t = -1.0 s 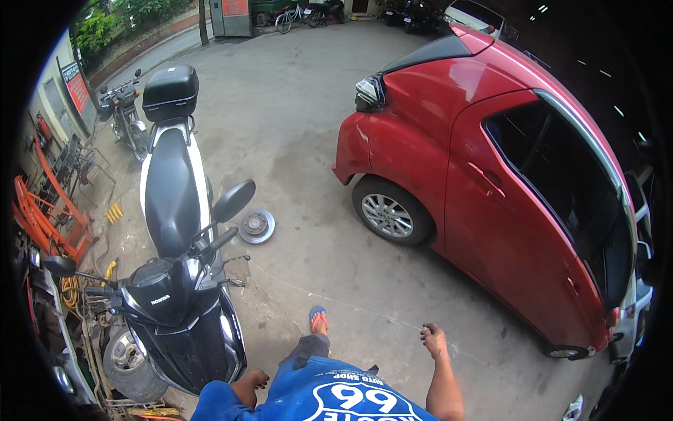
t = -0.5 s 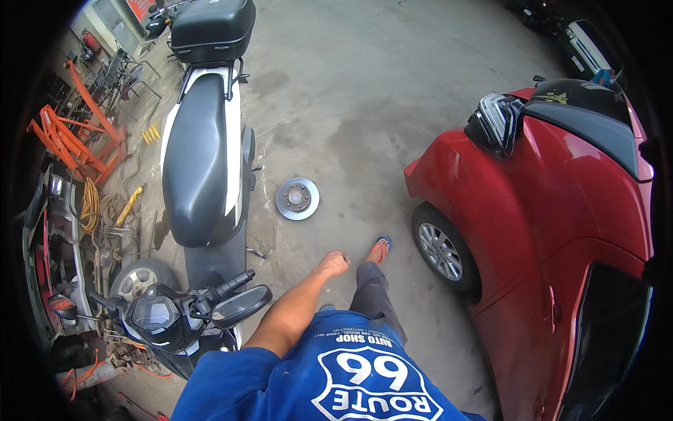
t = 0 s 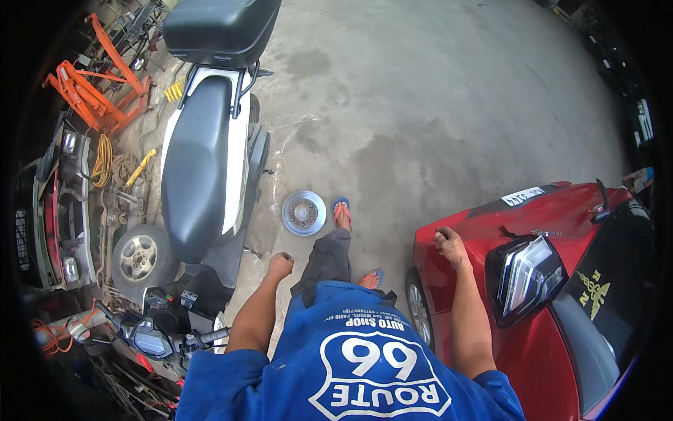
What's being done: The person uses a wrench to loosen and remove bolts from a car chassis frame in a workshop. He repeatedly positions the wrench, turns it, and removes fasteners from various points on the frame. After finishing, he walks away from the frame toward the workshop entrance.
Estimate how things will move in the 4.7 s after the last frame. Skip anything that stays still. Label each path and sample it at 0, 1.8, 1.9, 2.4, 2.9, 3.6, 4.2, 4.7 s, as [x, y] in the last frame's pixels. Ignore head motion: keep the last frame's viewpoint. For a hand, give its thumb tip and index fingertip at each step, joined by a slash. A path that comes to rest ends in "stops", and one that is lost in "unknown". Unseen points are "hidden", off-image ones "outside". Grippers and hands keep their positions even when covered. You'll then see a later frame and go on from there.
left hand: [290, 259]/[290, 260] outside outside outside outside outside outside outside
right hand: [437, 235]/[436, 230] [396, 17]/[397, 22] [390, 7]/[391, 12] outside outside outside outside outside

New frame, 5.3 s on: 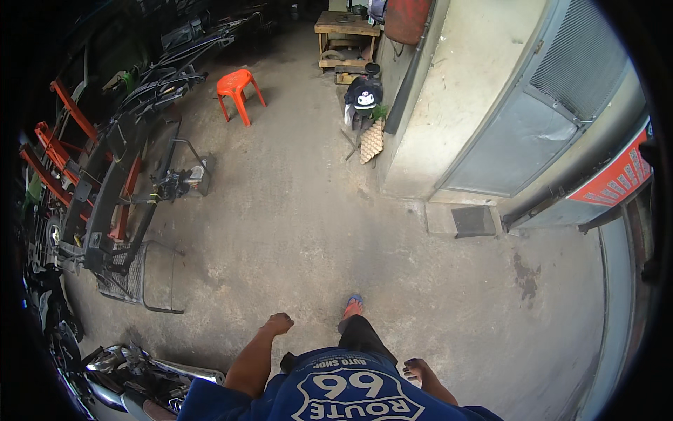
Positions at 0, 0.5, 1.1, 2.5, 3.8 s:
left hand: [294, 323]/[288, 325] [282, 314]/[280, 317] [272, 106]/[272, 109] [252, 44]/[252, 45] [230, 31]/[229, 33]
right hand: [403, 362]/[401, 363] [384, 185]/[383, 186] [348, 127]/[353, 134] [309, 36]/[311, 39] [290, 16]/[290, 18]

